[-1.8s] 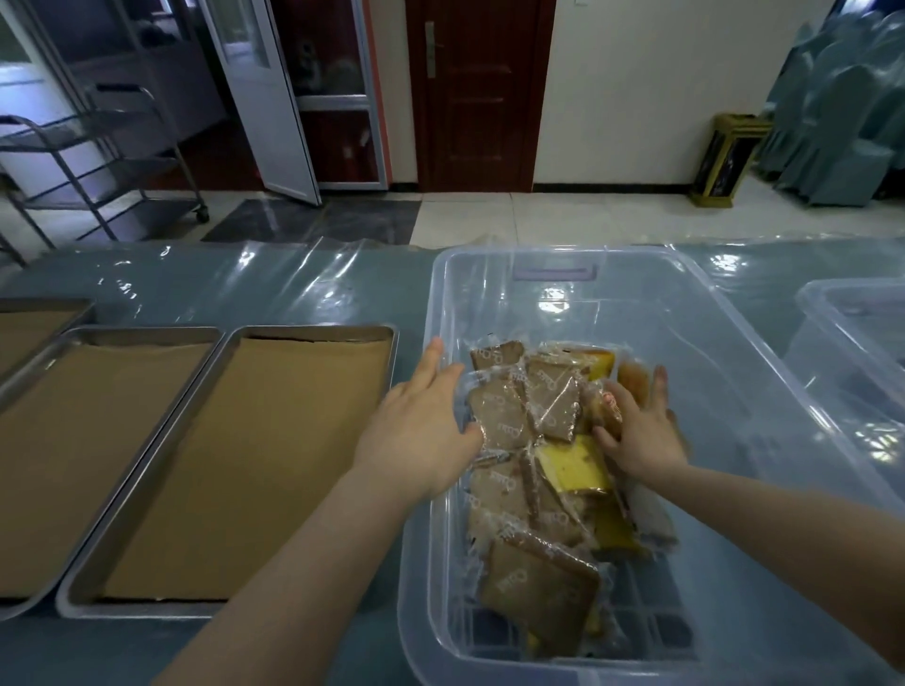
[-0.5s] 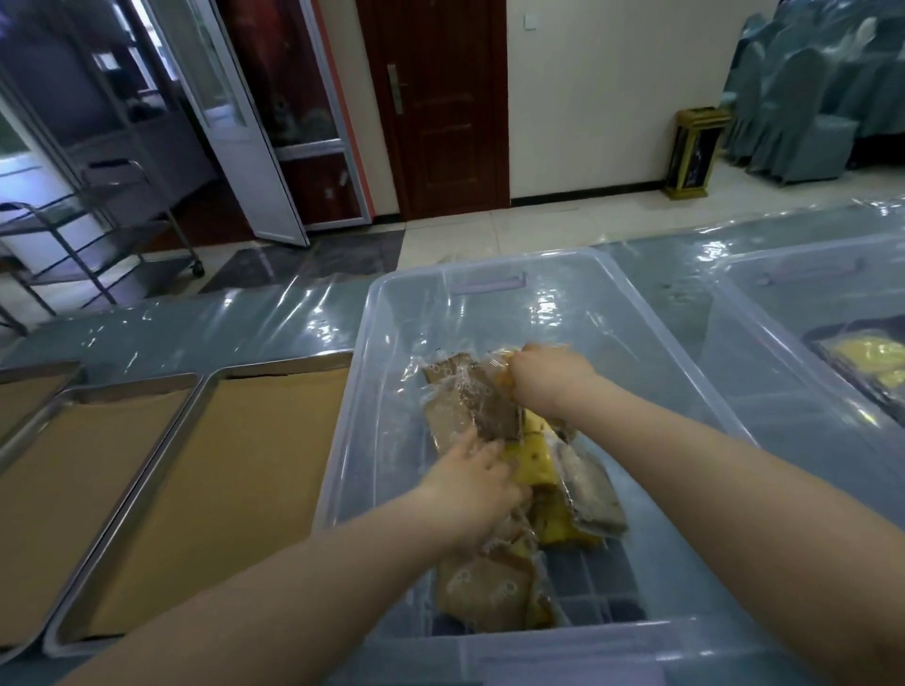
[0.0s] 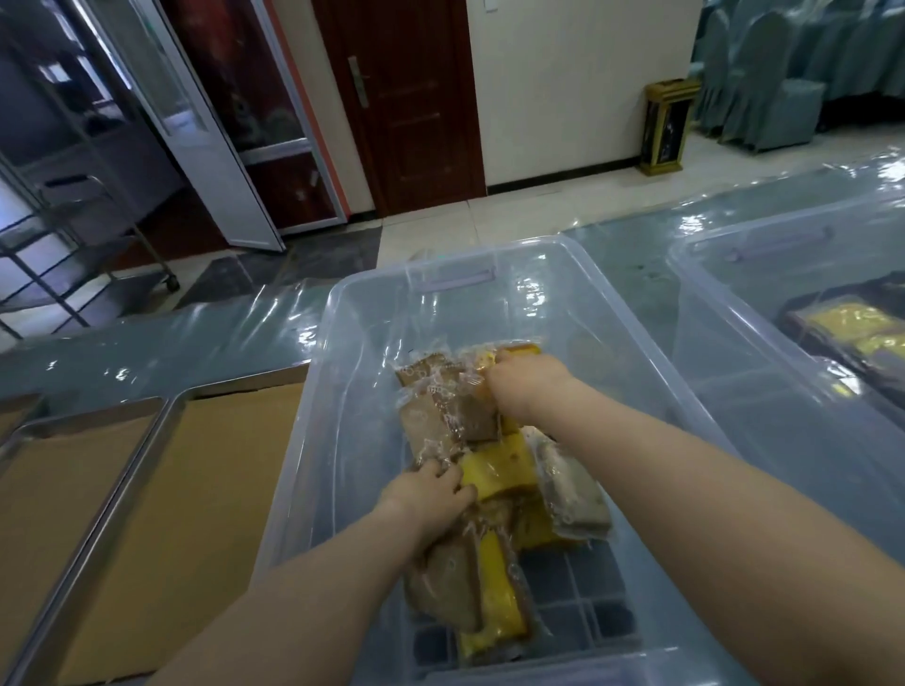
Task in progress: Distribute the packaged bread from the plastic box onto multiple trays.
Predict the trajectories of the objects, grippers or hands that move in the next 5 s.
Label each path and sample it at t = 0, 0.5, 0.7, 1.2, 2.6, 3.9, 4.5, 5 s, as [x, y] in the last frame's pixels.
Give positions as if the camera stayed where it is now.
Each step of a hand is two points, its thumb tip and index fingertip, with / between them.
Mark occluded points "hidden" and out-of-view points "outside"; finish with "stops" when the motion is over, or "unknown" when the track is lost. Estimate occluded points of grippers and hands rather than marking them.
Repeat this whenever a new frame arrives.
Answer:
bunch of wrapped orange buns: [488, 371] [487, 360] [478, 331] [276, 291] outside outside outside outside
small bunch of brown bread packets: [445, 552] [448, 488] [459, 417] [220, 388] outside outside stops
left hand: [430, 528]/[470, 478] [432, 449]/[450, 438] [421, 387]/[445, 362] [146, 421]/[142, 354] outside outside outside outside
right hand: [516, 384]/[499, 380] [509, 362]/[501, 362] [496, 325]/[493, 334] [271, 270]/[248, 267] outside outside outside outside

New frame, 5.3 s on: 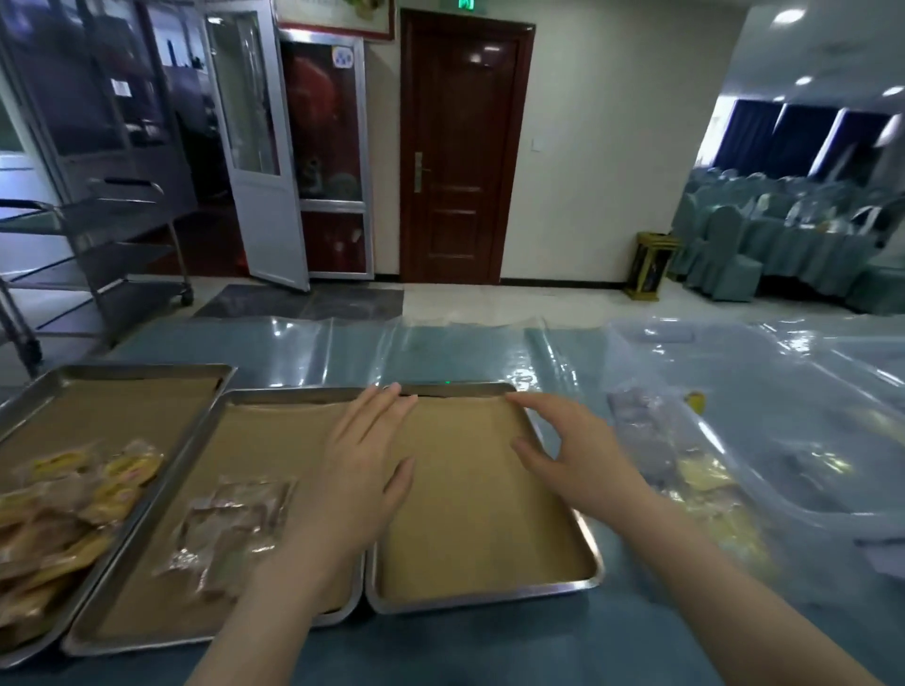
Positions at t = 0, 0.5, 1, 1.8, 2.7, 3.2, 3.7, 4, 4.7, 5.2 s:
large bunch of brown bread packets: hidden [681, 413] [681, 413] [682, 426] [667, 469] [651, 449] [637, 442] [661, 434] [730, 344] [417, 545]
left hand: [415, 453]/[414, 387] [621, 407]/[627, 358] [749, 416]/[704, 359] [727, 421]/[694, 367] [723, 425]/[696, 375] [719, 424]/[694, 377] [711, 427]/[691, 379] [708, 420]/[691, 373] [767, 402]/[764, 334] [381, 671]/[373, 571]
right hand: [511, 441]/[501, 396] [723, 410]/[708, 381] [739, 409]/[719, 395] [724, 444]/[719, 432] [676, 482]/[655, 452] [663, 455]/[642, 399] [648, 439]/[639, 398] [681, 424]/[674, 398] [768, 370]/[817, 310] [428, 593]/[448, 504]

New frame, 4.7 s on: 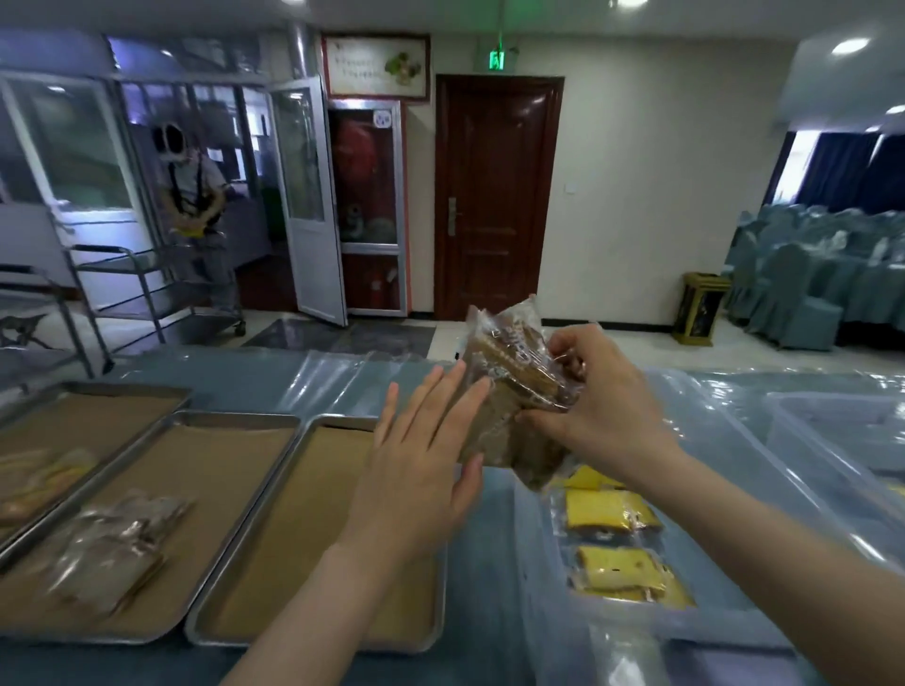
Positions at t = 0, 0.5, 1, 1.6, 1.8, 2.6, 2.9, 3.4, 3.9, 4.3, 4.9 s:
large bunch of brown bread packets: [516, 389] [139, 577] [109, 549] [145, 539] stops
large bunch of yellow bread packets: [625, 574] [625, 574] [625, 574] [625, 574] [625, 574] [625, 574] [625, 574] [625, 574] [607, 589] [618, 623] [641, 574]
left hand: [480, 453]/[482, 377] outside/[13, 583] outside [4, 604]/[20, 546] outside/[12, 547] [92, 621]/[113, 532] [363, 538]/[376, 474] [578, 495]/[546, 430] [571, 497]/[547, 439] [567, 499]/[548, 442] [563, 508]/[548, 458]
right hand: [519, 418]/[548, 353] [92, 617]/[119, 527] [62, 545]/[119, 490] [83, 524]/[151, 456] [85, 548]/[134, 493] [274, 578]/[281, 528] [563, 494]/[544, 473] [611, 559]/[598, 522] [601, 576]/[588, 537] [613, 639]/[590, 594] [631, 574]/[604, 536]

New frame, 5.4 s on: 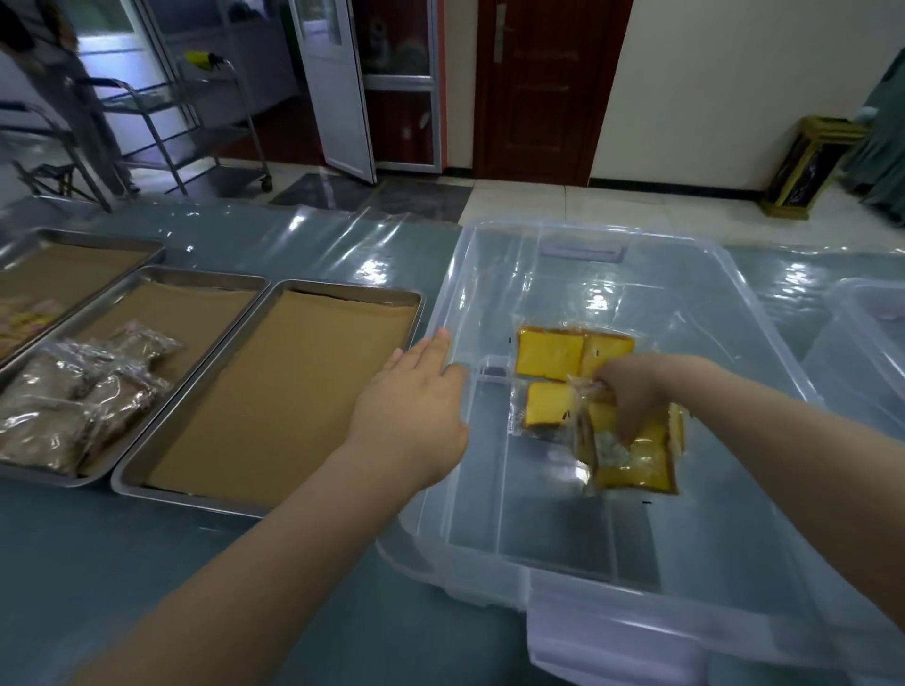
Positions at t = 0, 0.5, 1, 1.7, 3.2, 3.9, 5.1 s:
large bunch of yellow bread packets: [629, 446] [642, 419] [650, 417] [643, 411] [437, 223] [119, 444] [171, 425]
small bunch of yellow bread packets: [563, 372] [560, 381] [548, 404] [563, 356] [420, 148] [225, 379] [299, 426]
left hand: [464, 406]/[463, 362] [563, 359]/[580, 347] [558, 403]/[558, 383] [550, 356]/[562, 345] [366, 150]/[327, 105] [111, 395]/[90, 366] [99, 425]/[127, 389]
right hand: [616, 445]/[598, 394] [631, 417]/[602, 379] [638, 419]/[604, 378] [639, 422]/[612, 384] [451, 267]/[434, 198] [171, 455]/[171, 401] [209, 448]/[219, 423]

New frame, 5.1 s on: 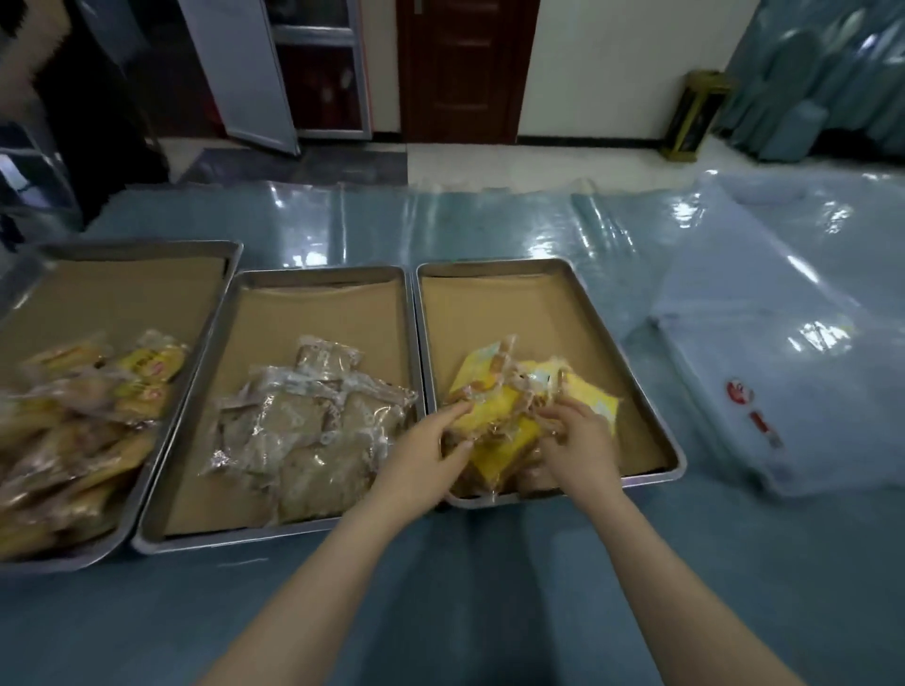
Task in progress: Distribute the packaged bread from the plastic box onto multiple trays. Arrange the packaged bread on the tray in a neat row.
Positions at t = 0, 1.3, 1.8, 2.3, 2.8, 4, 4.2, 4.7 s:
large bunch of yellow bread packets: [559, 417] [610, 428] stops
small bunch of yellow bread packets: [488, 410] [513, 387] stops
wrapped brown bread slice: hidden [241, 374] [269, 296] [283, 300] [268, 298] stops
wrapped brown bread slice: hidden hidden [309, 349] [309, 349] [315, 352] [349, 298] stops
left hand: [469, 439]/[473, 396] [223, 386]/[192, 359] [238, 322]/[227, 289] [254, 340]/[234, 299] [238, 335]/[232, 303] stops
right hand: [546, 437]/[535, 413] [260, 350]/[283, 341] [293, 301]/[308, 293] [259, 328]/[261, 288] [299, 337]/[321, 348] [322, 317]/[325, 292] [318, 311]/[322, 287] [291, 371]/[296, 362]

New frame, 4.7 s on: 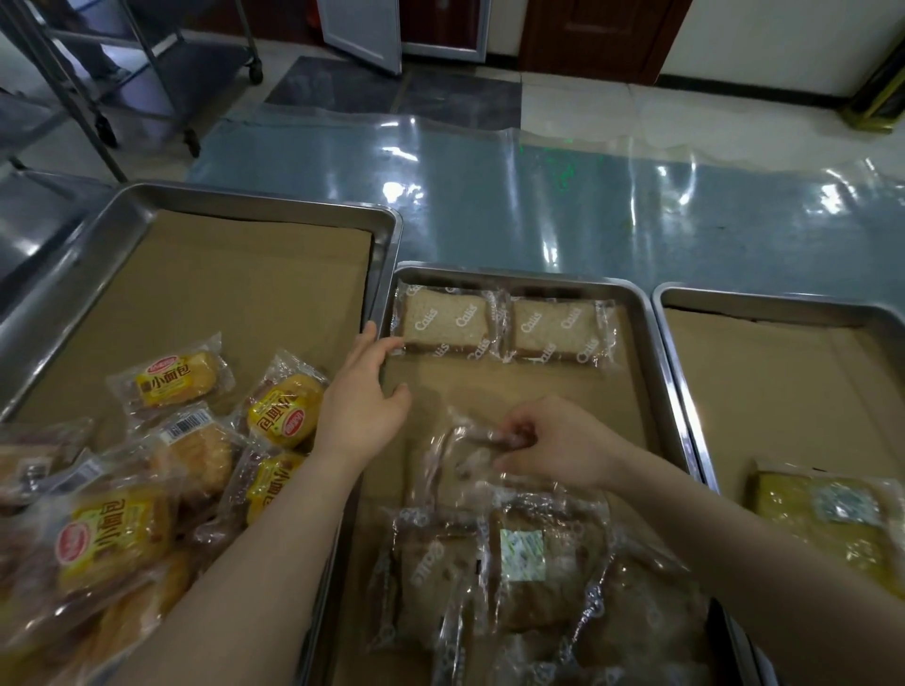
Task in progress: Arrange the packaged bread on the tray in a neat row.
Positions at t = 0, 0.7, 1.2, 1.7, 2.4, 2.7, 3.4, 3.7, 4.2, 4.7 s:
wrapped brown bread slice: [474, 460] [602, 441] [577, 453] [588, 421] [569, 414] [580, 424] stops
wrapped brown bread slice: [431, 580] [431, 580] [443, 494] [441, 420] [446, 404] stops
wrapped brown bread slice: [547, 566] [547, 566] [547, 566] [547, 566] [547, 566] [531, 575] [448, 529] [442, 520] [438, 518] [435, 525]
wrapped brown bread slice: [639, 608] [639, 608] [639, 608] [639, 608] [639, 608] [633, 588] [593, 519] [609, 521] [584, 501] [599, 529]
left hand: [402, 383]/[404, 332] [441, 442]/[458, 422] [427, 448]/[435, 443] [489, 453]/[472, 393] [477, 435]/[473, 379] [497, 531]/[461, 506] [360, 549]/[405, 535] [475, 547]/[460, 466] [476, 572]/[457, 487] [465, 683]/[428, 588]
right hand: [493, 465]/[508, 458] [604, 409]/[601, 351] [547, 467]/[541, 392] [547, 463]/[544, 396] [549, 431]/[543, 374] [591, 542]/[605, 542] [652, 537]/[649, 527] [655, 481]/[661, 456] [556, 524]/[544, 460] outside/[595, 585]

